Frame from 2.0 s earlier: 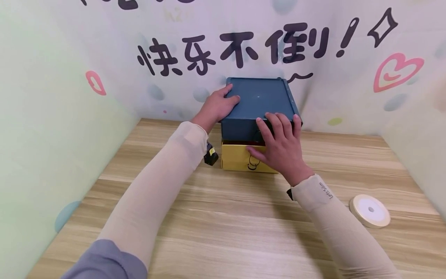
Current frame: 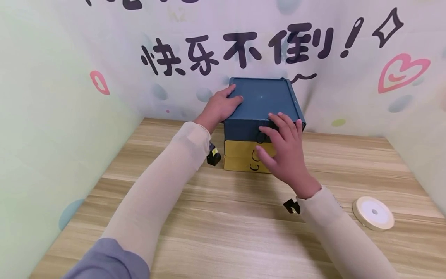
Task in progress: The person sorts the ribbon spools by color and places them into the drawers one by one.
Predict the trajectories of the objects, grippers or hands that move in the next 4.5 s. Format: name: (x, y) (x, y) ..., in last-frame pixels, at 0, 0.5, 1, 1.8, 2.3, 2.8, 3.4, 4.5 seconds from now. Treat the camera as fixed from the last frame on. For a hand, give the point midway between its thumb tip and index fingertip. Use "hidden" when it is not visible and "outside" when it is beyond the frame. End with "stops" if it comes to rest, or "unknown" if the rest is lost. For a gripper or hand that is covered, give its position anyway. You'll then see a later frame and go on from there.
right hand: (260, 136) (281, 140) (281, 150) (261, 165) (257, 171) (253, 170) (249, 168) (248, 170)

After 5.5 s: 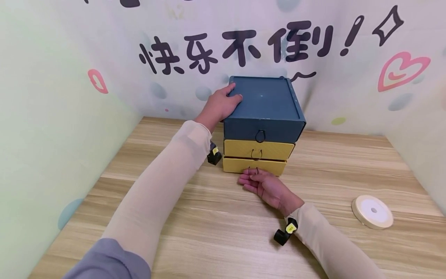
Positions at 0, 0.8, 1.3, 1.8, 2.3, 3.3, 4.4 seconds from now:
yellow drawer with black loop handle: (254, 167) (255, 170) (255, 173) (256, 177) (256, 180) (256, 186) (256, 192)
right hand: (246, 173) (246, 183) (246, 189) (245, 196) (245, 204) (244, 217) (244, 229)

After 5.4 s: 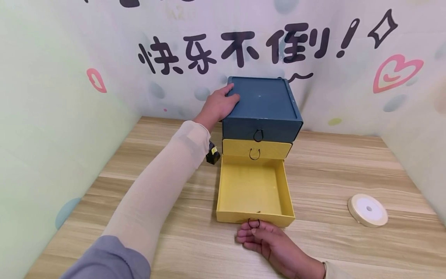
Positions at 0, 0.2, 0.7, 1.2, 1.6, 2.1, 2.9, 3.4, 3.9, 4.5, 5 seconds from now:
right hand: (244, 230) (245, 232) (255, 242) (282, 232) (302, 214) (322, 197) (354, 193) (360, 202) (359, 206) (357, 209) (353, 206)

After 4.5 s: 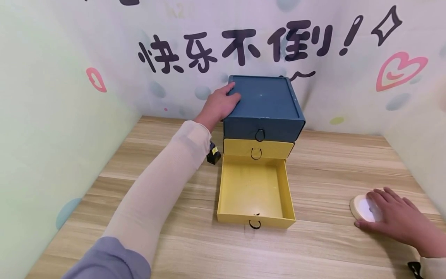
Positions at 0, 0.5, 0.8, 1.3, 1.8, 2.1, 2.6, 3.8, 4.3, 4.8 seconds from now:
cream ribbon spool: (369, 210) (369, 210) (368, 210) (365, 204) (346, 194) (327, 192) (304, 188) (263, 187) (258, 187) (257, 186)
right hand: (359, 209) (355, 206) (357, 207) (354, 204) (334, 193) (315, 190) (294, 188) (256, 188) (250, 188) (250, 188)

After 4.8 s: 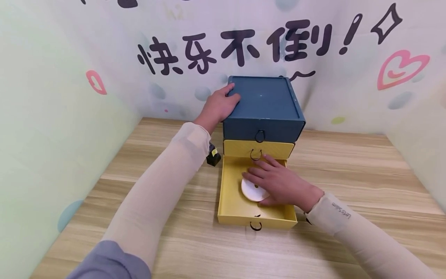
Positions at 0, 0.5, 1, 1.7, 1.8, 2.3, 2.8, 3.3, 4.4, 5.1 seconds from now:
yellow drawer with black loop handle: (256, 192) (256, 192) (256, 192) (256, 192) (256, 192) (257, 192) (256, 187) (255, 181) (255, 170) (254, 164)
right hand: (250, 190) (249, 190) (249, 191) (250, 193) (249, 197) (247, 206) (248, 195) (250, 182) (251, 161) (250, 152)

